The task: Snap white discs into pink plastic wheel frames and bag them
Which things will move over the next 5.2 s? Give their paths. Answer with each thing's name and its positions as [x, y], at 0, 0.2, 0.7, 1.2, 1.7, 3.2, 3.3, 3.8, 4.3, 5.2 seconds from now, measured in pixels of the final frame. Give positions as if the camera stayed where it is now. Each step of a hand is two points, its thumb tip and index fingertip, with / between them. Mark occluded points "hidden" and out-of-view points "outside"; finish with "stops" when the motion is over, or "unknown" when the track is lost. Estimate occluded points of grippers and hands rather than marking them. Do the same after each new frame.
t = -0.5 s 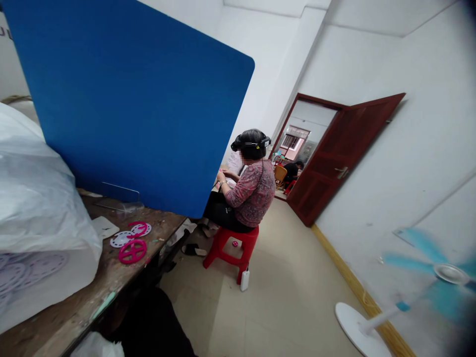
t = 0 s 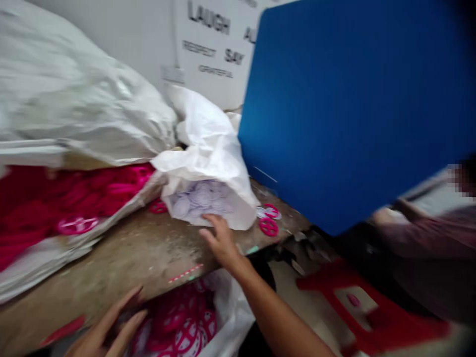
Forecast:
pink wheel frame: [77, 225] [77, 225] [77, 225] [76, 228] [147, 262] hidden hidden hidden hidden hidden
white perforated disc: hidden hidden hidden [176, 227] [161, 248] hidden hidden hidden hidden hidden
pink wheel frame: hidden hidden hidden hidden hidden [60, 239] [45, 235] [124, 242] [158, 266] hidden
white perforated disc: hidden hidden hidden hidden hidden [191, 215] [192, 214] [174, 228] [162, 278] hidden
right hand: [198, 231]/[198, 217] [206, 201]/[209, 190] [172, 215]/[177, 201] [179, 228]/[177, 217] [171, 245]/[170, 235] [190, 216]/[193, 204] [189, 216]/[192, 205] [179, 229]/[181, 215] [169, 262]/[161, 261] [197, 228]/[200, 217]

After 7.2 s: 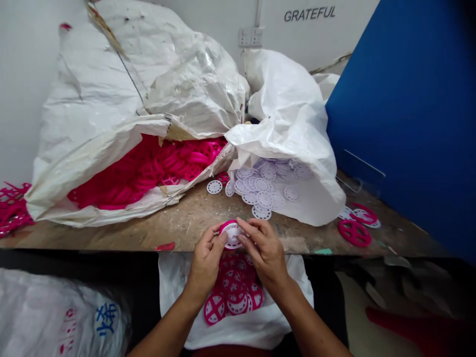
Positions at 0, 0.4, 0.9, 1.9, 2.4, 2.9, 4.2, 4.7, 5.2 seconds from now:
pink wheel frame: [228, 228] [234, 236] [231, 270] hidden hidden hidden hidden hidden hidden
white perforated disc: [232, 235] [235, 240] [231, 273] hidden hidden hidden hidden hidden hidden
pink wheel frame: hidden hidden hidden [171, 184] [223, 232] [230, 237] hidden hidden hidden
white perforated disc: hidden hidden hidden [264, 200] [233, 225] [234, 243] hidden hidden hidden
pink wheel frame: hidden hidden hidden hidden hidden hidden [183, 175] [193, 200] [225, 231]
white perforated disc: [262, 211] [262, 211] [262, 211] [262, 211] [262, 211] [262, 211] [258, 210] [248, 214] [228, 240]
left hand: [227, 233]/[228, 224] [232, 246]/[231, 227] [208, 252]/[211, 235] [170, 183]/[168, 181] [224, 232]/[222, 221] [229, 242]/[232, 228] [187, 182]/[193, 177] [188, 204]/[189, 203] [223, 234]/[226, 227]
right hand: [243, 233]/[237, 219] [244, 235]/[237, 226] [255, 220]/[253, 211] [265, 198]/[268, 191] [240, 227]/[238, 216] [243, 232]/[236, 228] [260, 208]/[257, 202] [255, 212]/[254, 204] [237, 232]/[229, 225]

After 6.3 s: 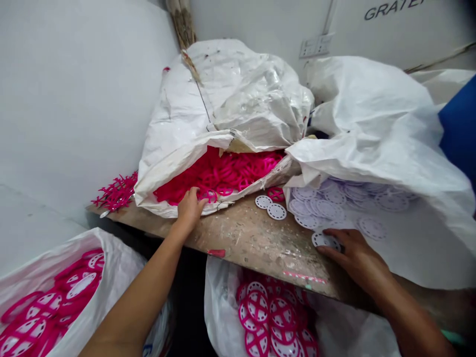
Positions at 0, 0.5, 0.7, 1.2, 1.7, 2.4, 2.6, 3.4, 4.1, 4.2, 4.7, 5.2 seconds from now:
pink wheel frame: [206, 196] [223, 212] [271, 256] [290, 272] [292, 292] hidden hidden hidden hidden hidden hidden hidden
white perforated disc: [326, 241] [326, 248] [301, 258] [297, 288] [295, 297] hidden hidden hidden hidden hidden hidden hidden
pink wheel frame: hidden hidden hidden hidden hidden [220, 189] [228, 194] [287, 262] [292, 271] [291, 272] hidden hidden
white perforated disc: hidden hidden hidden hidden hidden [339, 226] [341, 234] [290, 266] [293, 276] [292, 276] hidden hidden
white perforated disc: hidden hidden hidden hidden hidden hidden hidden hidden [316, 225] [316, 225] [308, 223] [298, 224]
left hand: [206, 199]/[202, 190] [224, 217]/[220, 212] [270, 255]/[263, 244] [286, 276]/[289, 265] [288, 305]/[286, 284] [230, 190]/[228, 182] [230, 197]/[232, 193] [280, 260]/[283, 253] [296, 286]/[291, 261] [295, 287]/[289, 265] [241, 241]/[243, 230] [215, 182]/[216, 176]
right hand: [321, 244]/[323, 233] [326, 243]/[327, 242] [312, 260]/[311, 254] [301, 273]/[292, 268] [305, 291]/[297, 271] [350, 234]/[344, 227] [349, 239]/[345, 233] [303, 267]/[294, 248] [307, 271]/[298, 259] [301, 279]/[294, 261] [310, 224]/[310, 220] [299, 228]/[303, 217]

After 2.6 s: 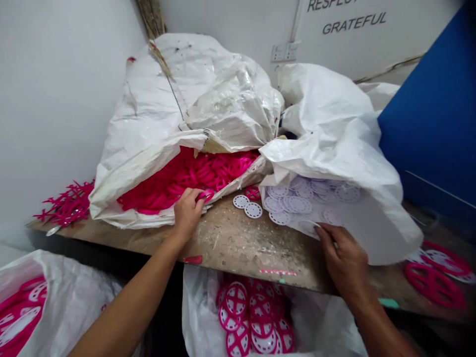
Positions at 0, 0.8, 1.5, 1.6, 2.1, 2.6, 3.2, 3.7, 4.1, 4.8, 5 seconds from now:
pink wheel frame: [204, 196] [262, 261] [266, 270] [265, 272] hidden hidden hidden hidden hidden hidden hidden
white perforated disc: [309, 228] [264, 265] [267, 276] [266, 276] hidden hidden hidden hidden hidden hidden hidden
pink wheel frame: hidden hidden hidden hidden hidden [182, 184] [242, 252] [255, 266] [258, 275] hidden hidden
white perforated disc: hidden hidden [286, 223] [286, 223] [281, 220] [273, 221] [276, 231] [262, 283] [261, 283] hidden hidden
left hand: [206, 200]/[208, 194] [255, 261]/[258, 253] [270, 285]/[265, 260] [269, 286]/[264, 264] [217, 245]/[220, 233] [190, 184]/[191, 178] [240, 254]/[236, 243] [255, 268]/[259, 257] [260, 287]/[255, 269] [180, 189]/[179, 181] [183, 194]/[181, 180]
right hand: [316, 232]/[313, 227] [276, 265]/[268, 247] [279, 269]/[271, 258] [275, 277]/[269, 259] [283, 221]/[284, 216] [274, 225]/[278, 214] [281, 231]/[276, 224] [269, 266]/[258, 258] [268, 285]/[263, 269] [279, 218]/[284, 212] [287, 218]/[290, 212]

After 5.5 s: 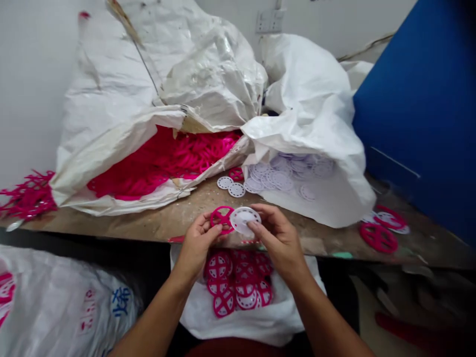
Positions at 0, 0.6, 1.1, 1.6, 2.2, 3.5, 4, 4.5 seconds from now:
pink wheel frame: [221, 220] [242, 236] [234, 264] hidden hidden hidden hidden hidden
white perforated disc: [245, 221] [244, 240] [235, 266] hidden hidden hidden hidden hidden
pink wheel frame: hidden hidden hidden [150, 182] [186, 202] [236, 254] hidden hidden
white perforated disc: [307, 192] [307, 192] [303, 195] [299, 197] [255, 225] [237, 257] hidden hidden
left hand: [223, 223]/[219, 213] [241, 241]/[241, 227] [228, 267]/[231, 242] [159, 184]/[162, 182] [190, 201]/[185, 189] [238, 262]/[239, 245] [155, 187]/[158, 175] [163, 194]/[166, 193]
right hand: [251, 223]/[250, 208] [254, 232]/[245, 224] [271, 222]/[267, 213] [295, 198]/[302, 193] [262, 225]/[263, 216] [253, 248]/[247, 235] [292, 196]/[294, 188] unknown

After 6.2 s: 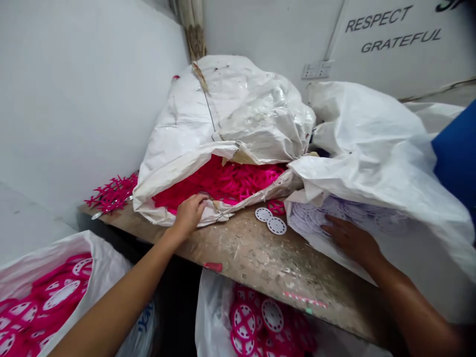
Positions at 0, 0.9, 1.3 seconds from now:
pink wheel frame: [202, 199] [280, 265] [288, 279]
white perforated disc: [327, 222] [285, 276] [290, 284]
left hand: [208, 204]/[212, 200] [278, 267]/[276, 258] [287, 291]/[281, 267]
right hand: [324, 226]/[325, 220] [301, 276]/[291, 260] [306, 284]/[296, 271]

